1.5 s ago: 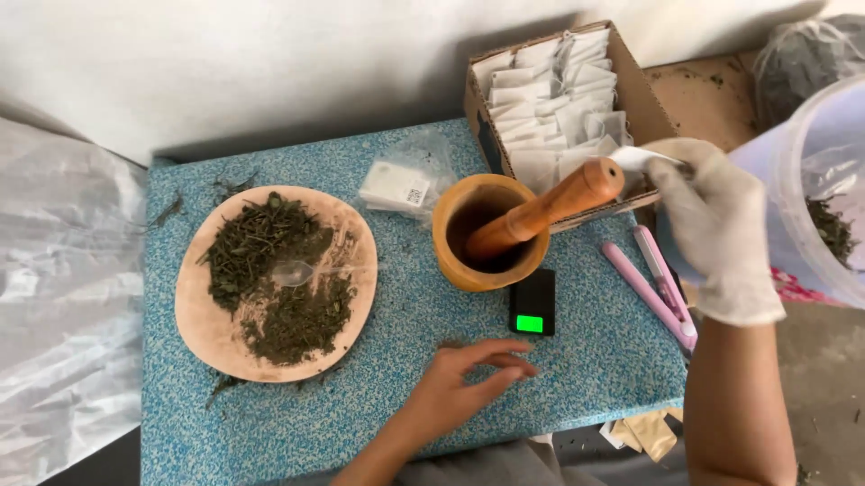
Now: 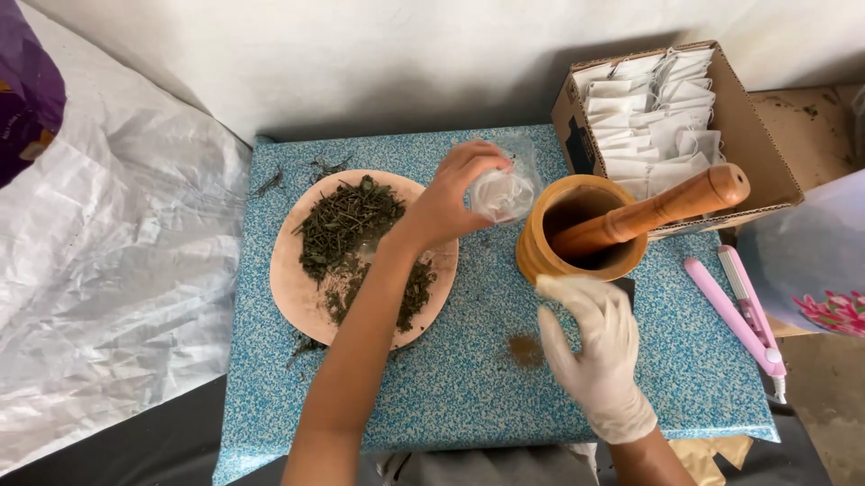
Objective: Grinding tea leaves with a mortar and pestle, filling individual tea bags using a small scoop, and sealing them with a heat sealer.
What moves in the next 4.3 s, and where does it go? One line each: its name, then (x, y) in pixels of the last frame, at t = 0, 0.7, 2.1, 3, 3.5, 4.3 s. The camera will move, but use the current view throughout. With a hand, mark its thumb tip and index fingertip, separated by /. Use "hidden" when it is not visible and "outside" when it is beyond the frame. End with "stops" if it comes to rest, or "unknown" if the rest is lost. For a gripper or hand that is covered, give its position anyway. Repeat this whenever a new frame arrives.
plastic pack of empty tea bags: (501, 192) (493, 222) (515, 175) (489, 184) stops
empty white tea bag: hidden hidden (572, 152) (439, 283) (433, 300) (436, 286)
left hand: (515, 225)/(511, 170) (514, 251)/(509, 180) (515, 215)/(526, 125) (456, 283)/(451, 271) (464, 300)/(473, 289) (464, 293)/(469, 279)
right hand: (548, 299)/(547, 285) (502, 191)/(464, 165) (594, 163)/(615, 125) (427, 298)/(445, 297) (436, 288)/(439, 281) (442, 277)/(445, 271)

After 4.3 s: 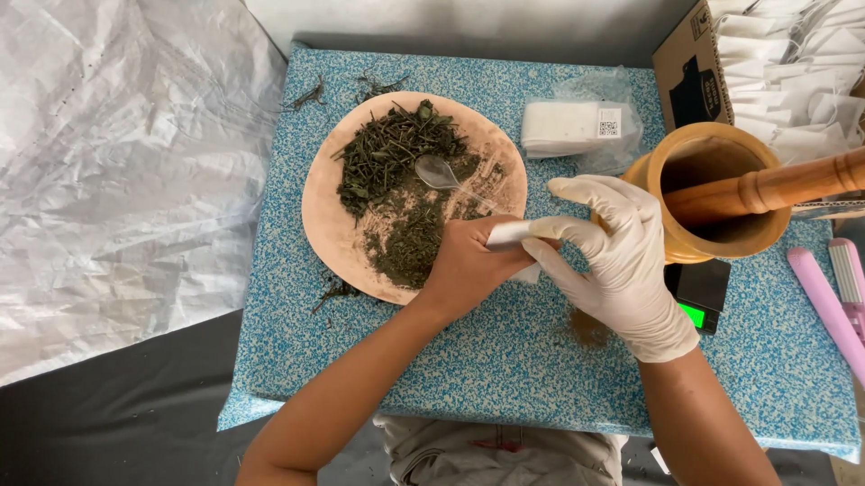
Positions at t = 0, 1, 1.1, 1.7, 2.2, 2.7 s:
empty white tea bag: (514, 238) (512, 234) (511, 236) (500, 230) (492, 234) (369, 173)
left hand: (547, 251)/(553, 235) (526, 245)/(532, 217) (533, 248)/(541, 219) (516, 231)/(528, 214) (522, 235)/(520, 214) (410, 161)/(393, 165)
right hand: (524, 228)/(537, 220) (526, 222)/(531, 221) (525, 225)/(530, 225) (518, 230)/(510, 232) (487, 257)/(504, 246) (464, 189)/(470, 171)

